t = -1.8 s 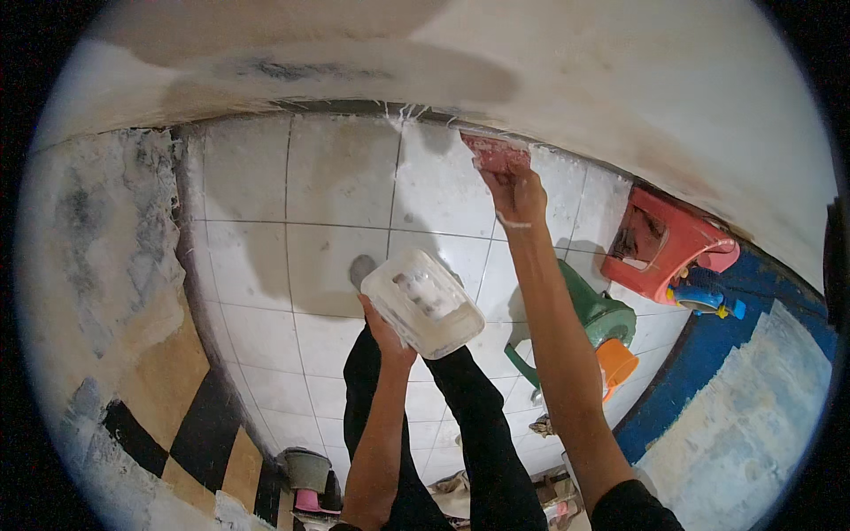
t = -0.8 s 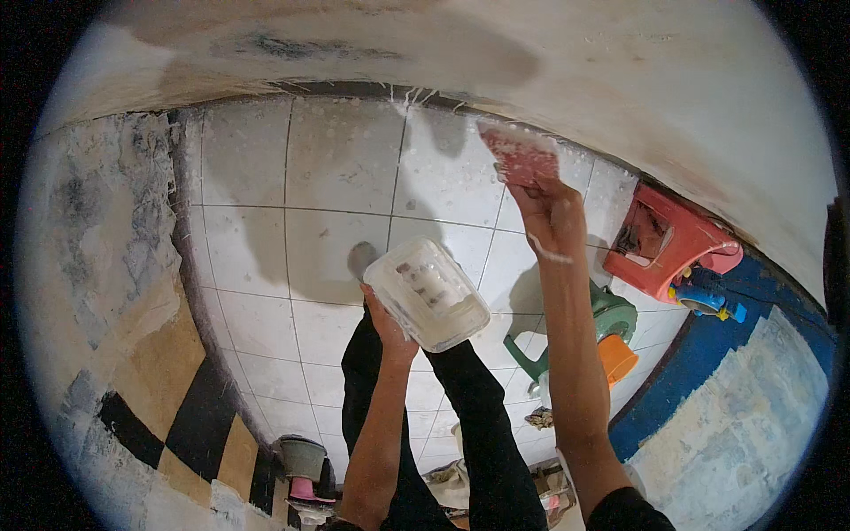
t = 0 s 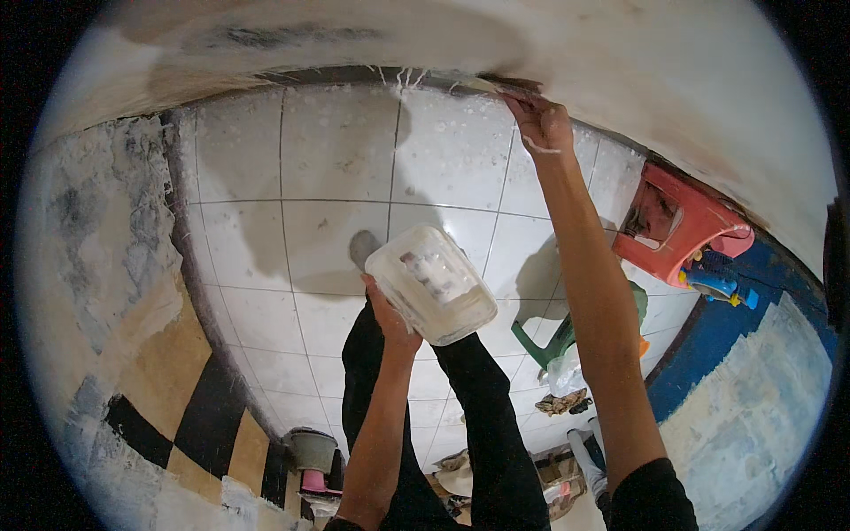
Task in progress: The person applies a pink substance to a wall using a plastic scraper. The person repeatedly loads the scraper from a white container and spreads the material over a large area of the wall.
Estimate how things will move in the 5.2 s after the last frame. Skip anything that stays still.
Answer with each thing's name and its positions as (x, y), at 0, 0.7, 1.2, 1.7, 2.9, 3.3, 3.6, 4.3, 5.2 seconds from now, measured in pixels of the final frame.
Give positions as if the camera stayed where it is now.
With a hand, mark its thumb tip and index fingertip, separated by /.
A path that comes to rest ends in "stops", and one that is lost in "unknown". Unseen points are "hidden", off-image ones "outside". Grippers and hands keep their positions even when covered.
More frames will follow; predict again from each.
pink plastic scraper: (513, 88) (508, 143) (511, 107) (529, 109) (518, 114) (539, 79) (567, 139) (559, 135) (584, 113)
right hand: (542, 83)/(521, 78) (530, 141)/(513, 130) (523, 115)/(510, 97) (550, 119)/(535, 103) (541, 125)/(540, 118) (540, 90)/(526, 76) (574, 151)/(578, 141) (566, 135)/(553, 123) (617, 122)/(591, 108)

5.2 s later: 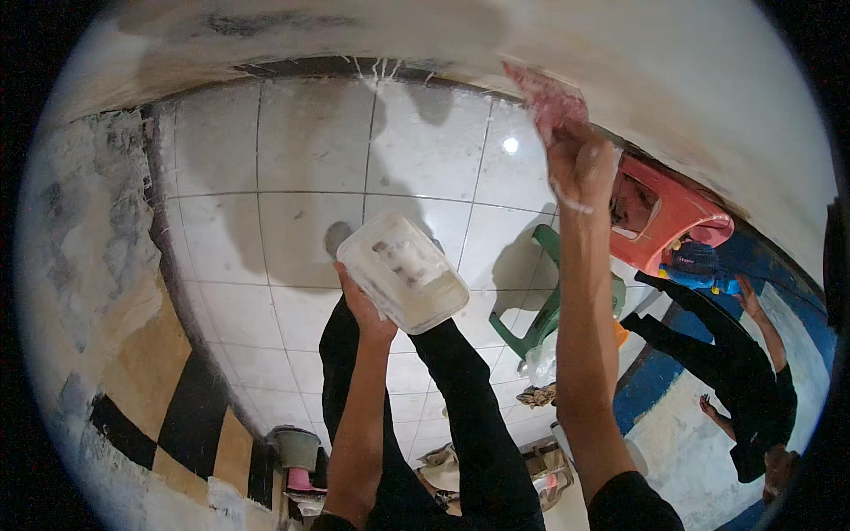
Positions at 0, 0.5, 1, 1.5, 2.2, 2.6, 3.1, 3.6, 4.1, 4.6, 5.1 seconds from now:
white plastic container: (402, 272) (407, 272) (407, 269) (419, 298) (487, 408) (512, 441) (549, 424) (543, 397) (572, 379) (590, 378) (592, 377)
pink plastic scraper: (549, 101) (532, 125) (548, 134) (571, 167) (505, 448) (530, 483) (558, 422) (549, 395) (578, 378) (596, 377) (598, 376)
orange water dipper: (620, 333) (620, 333) (620, 333) (620, 333) (620, 333) (620, 333) (620, 333) (594, 326) (631, 370) (641, 387) (639, 390)
left hand: (336, 267)/(365, 241) (340, 264)/(370, 239) (339, 262)/(370, 236) (341, 283)/(388, 257) (388, 408)/(458, 356) (451, 440)/(499, 408) (520, 423)/(535, 393) (528, 394)/(535, 373) (560, 379)/(561, 353) (577, 375)/(579, 353) (579, 375)/(581, 352)
right hand: (582, 108)/(556, 96) (549, 126)/(540, 105) (566, 140)/(553, 119) (594, 204)/(594, 174) (519, 462)/(529, 456) (535, 488)/(543, 482) (610, 454)/(614, 444) (598, 345)/(582, 348) (614, 386)/(602, 394) (619, 406)/(612, 402) (618, 407)/(613, 407)

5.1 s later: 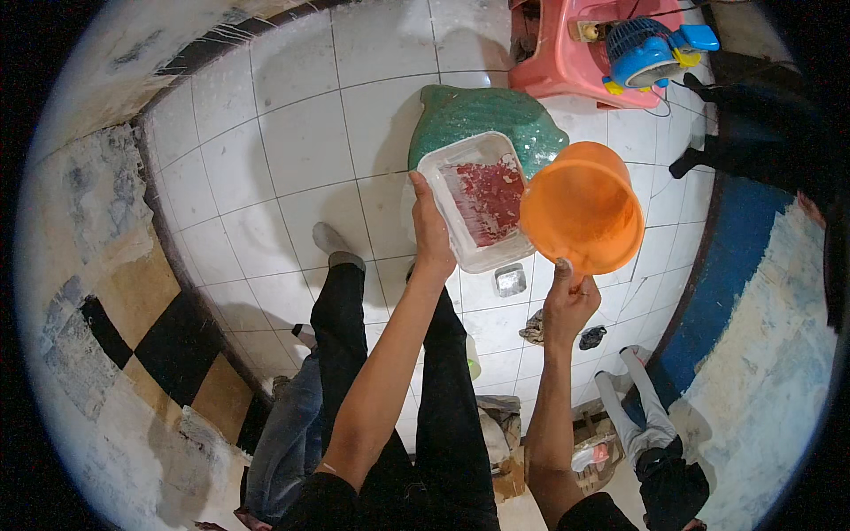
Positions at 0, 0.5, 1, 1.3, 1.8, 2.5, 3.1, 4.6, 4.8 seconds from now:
white plastic container: (477, 200) (475, 203) (471, 214) (467, 221) (476, 228) (482, 296) (327, 471) hidden hidden
pink plastic scraper: (490, 199) (487, 202) (485, 213) (482, 222) (491, 229) (515, 298) hidden hidden hidden
orange water dipper: (583, 211) (576, 211) (587, 205) (552, 174) (538, 169) (541, 161) stops
left hand: (410, 177)/(447, 168) (408, 179)/(446, 171) (407, 181)/(450, 177) (405, 182)/(440, 182) (407, 194)/(445, 188) (335, 264)/(442, 213) (105, 360)/(235, 322) unknown
right hand: (562, 260)/(562, 267) (558, 258)/(554, 268) (585, 249)/(565, 272) (559, 201)/(546, 223) (548, 197)/(535, 215) (545, 420)/(637, 385) unknown

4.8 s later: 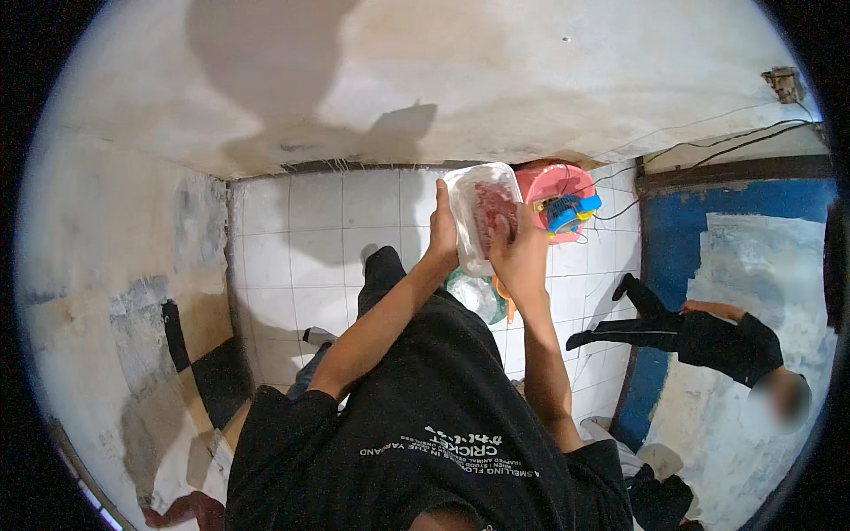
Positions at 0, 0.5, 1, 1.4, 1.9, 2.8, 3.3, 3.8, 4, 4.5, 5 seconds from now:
white plastic container: (483, 218) (475, 182) (456, 179) (454, 178) (445, 176) (437, 173) (435, 174) (443, 172) (439, 166) (437, 167) (431, 166)
pink plastic scraper: (495, 214) (472, 175) (449, 170) (448, 168) (435, 166) (433, 164) (450, 157) (441, 156) (438, 156) (422, 151) (443, 153)
left hand: (440, 182)/(487, 187) (430, 144)/(476, 158) (415, 140)/(461, 157) (410, 141)/(455, 153) (403, 143)/(448, 152) (396, 138)/(444, 148) (396, 135)/(445, 146) (400, 133)/(450, 146) (399, 129)/(448, 142) (393, 134)/(437, 142) (393, 129)/(443, 137)
right hand: (500, 220)/(505, 217) (478, 181)/(485, 182) (457, 178)/(465, 174) (455, 177)/(461, 177) (449, 174)/(455, 173) (444, 168)/(451, 167) (447, 166)/(454, 162) (449, 166)/(455, 166) (445, 165)/(453, 166) (432, 158)/(441, 160) (453, 162)/(458, 162)

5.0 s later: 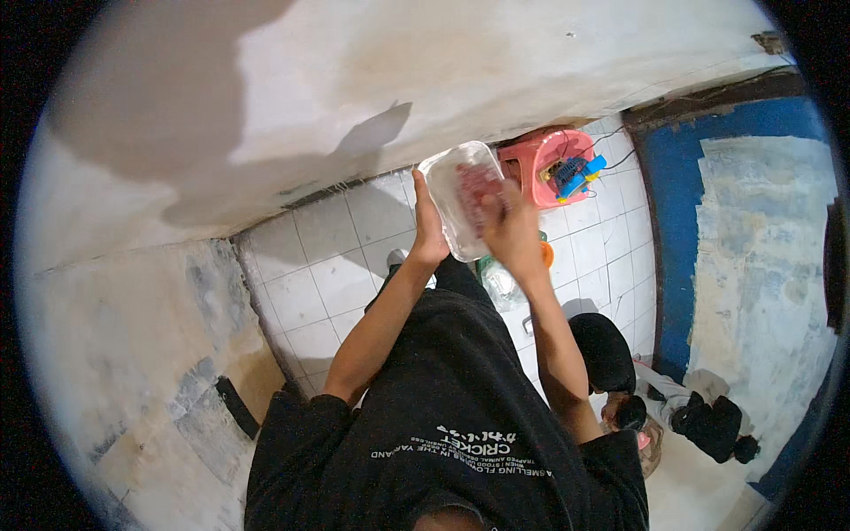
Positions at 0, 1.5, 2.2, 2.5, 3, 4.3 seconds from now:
white plastic container: (464, 200) (476, 215) (484, 220) (483, 222) (493, 215) (551, 165)
pink plastic scraper: (481, 194) (487, 211) (480, 218) (491, 220) (514, 208) (559, 161)
left hand: (415, 172)/(466, 166) (429, 184)/(476, 187) (435, 187)/(482, 191) (440, 189)/(484, 196) (458, 181)/(501, 186) (519, 133)/(551, 143)
right hand: (493, 202)/(498, 201) (484, 222)/(493, 217) (489, 225)/(498, 222) (496, 227)/(504, 225) (519, 219)/(526, 216) (565, 164)/(565, 161)

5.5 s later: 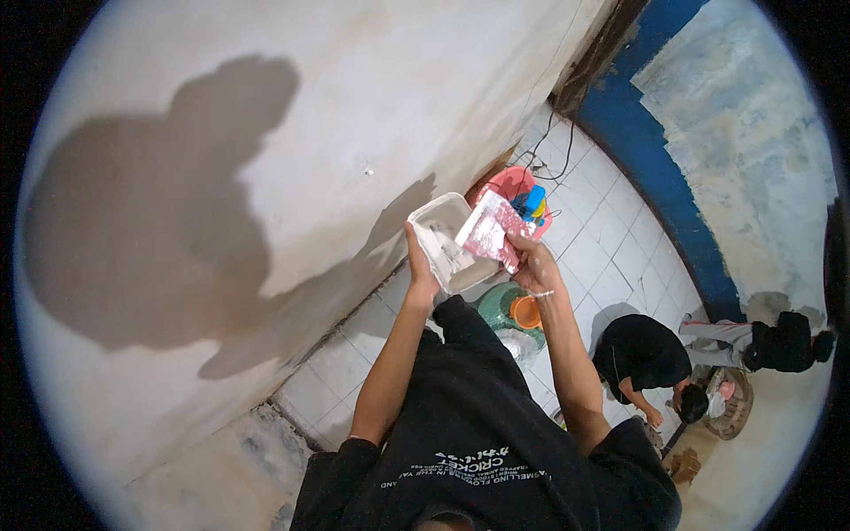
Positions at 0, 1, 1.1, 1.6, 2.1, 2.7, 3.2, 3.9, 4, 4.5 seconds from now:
white plastic container: (452, 243) (427, 259) (422, 259) (386, 288) (358, 330) (384, 297) (390, 287) (391, 286) (389, 290) (381, 301)
pink plastic scraper: (494, 230) (470, 178) (459, 164) (464, 169) (471, 171) (456, 162) (463, 163) (482, 128) (492, 130) (501, 132)
left hand: (406, 226)/(439, 218) (382, 247)/(408, 238) (375, 251)/(397, 240) (339, 293)/(355, 277) (321, 344)/(332, 320) (339, 309)/(353, 287) (347, 292)/(363, 273) (348, 285)/(363, 269) (348, 290)/(363, 274) (342, 301)/(358, 284)
right hand: (511, 233)/(503, 228) (473, 170)/(471, 171) (461, 160)/(459, 160) (466, 159)/(462, 157) (469, 158)/(466, 158) (459, 158)/(454, 155) (469, 153)/(465, 157) (492, 124)/(488, 125) (503, 130)/(499, 133) (503, 130)/(501, 133)

